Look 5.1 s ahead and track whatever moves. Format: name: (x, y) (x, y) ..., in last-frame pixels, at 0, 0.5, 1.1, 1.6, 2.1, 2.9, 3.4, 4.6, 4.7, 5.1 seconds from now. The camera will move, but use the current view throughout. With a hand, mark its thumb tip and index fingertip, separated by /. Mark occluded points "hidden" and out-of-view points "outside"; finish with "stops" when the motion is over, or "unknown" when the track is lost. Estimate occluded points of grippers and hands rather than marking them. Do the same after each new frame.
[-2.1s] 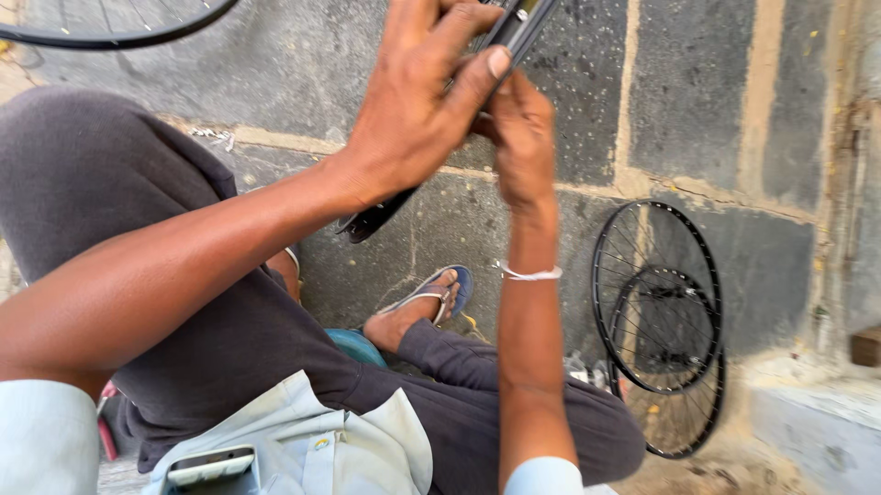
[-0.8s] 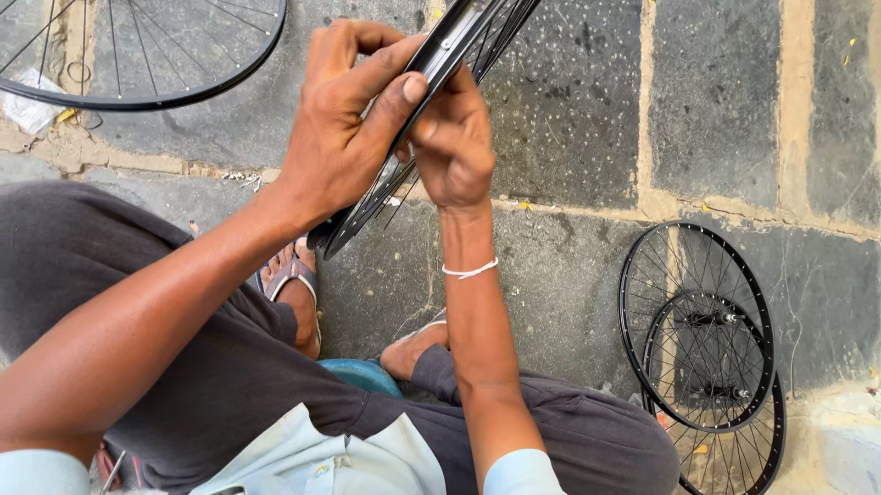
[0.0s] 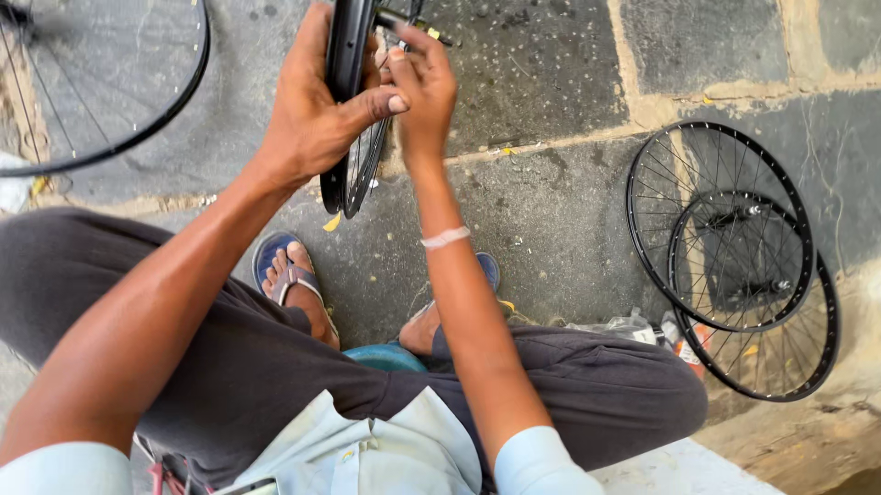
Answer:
black spoked bicycle wheel: (365, 69) (359, 76) (367, 167) (358, 108) (324, 106) (331, 83) (334, 73) (354, 83) (355, 90) (359, 175)
left hand: (410, 107)/(368, 46) (389, 95)/(364, 47) (355, 123)/(349, 133) (407, 119)/(371, 94) (390, 115)/(355, 57) (335, 39)/(321, 7) (336, 34)/outside (382, 118)/(316, 75) (393, 140)/(343, 92) (401, 135)/(366, 105)
right hand: (396, 50)/(397, 32) (395, 76)/(397, 67) (546, 207)/(550, 208) (505, 171)/(510, 184) (358, 85)/(350, 67) (372, 70)/(346, 54) (358, 57)/(331, 37) (367, 94)/(367, 80) (375, 83)/(371, 62) (538, 143)/(543, 145)

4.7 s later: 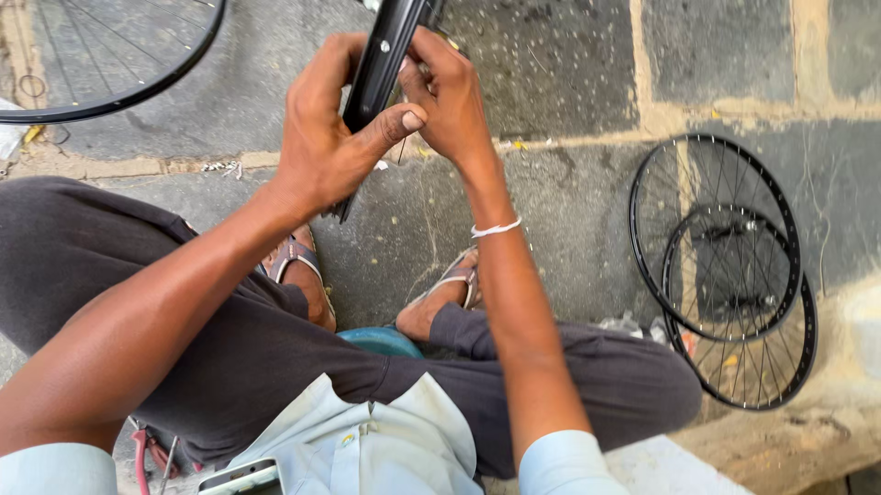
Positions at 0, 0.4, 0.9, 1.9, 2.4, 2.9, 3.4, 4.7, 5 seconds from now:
black spoked bicycle wheel: (385, 69) (386, 157) (397, 83) (364, 95) (381, 97) (391, 90) (392, 95) hidden (390, 155)
left hand: (425, 124)/(378, 70) (432, 119)/(398, 86) (449, 99)/(411, 62) (440, 104)/(415, 44) (351, 24)/(365, 39) (350, 18)/(354, 46) (342, 38)/(352, 52) unknown
right hand: (402, 62)/(399, 41) (551, 137)/(555, 139) (518, 221)/(525, 212) (423, 83)/(433, 53) (391, 35)/(358, 28) (382, 43)/(353, 43) (374, 49)/(352, 40) unknown

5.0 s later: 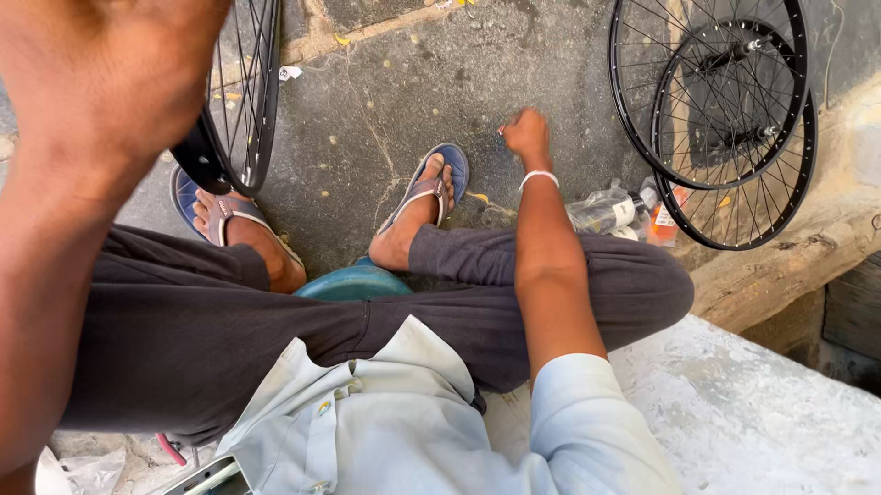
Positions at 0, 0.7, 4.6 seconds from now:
black spoked bicycle wheel: (237, 69) outside hidden
small silver spoke nipple: (501, 132) outside hidden
left hand: outside/(200, 2) outside unknown
right hand: (507, 126)/(515, 125) outside (508, 169)/(509, 144)

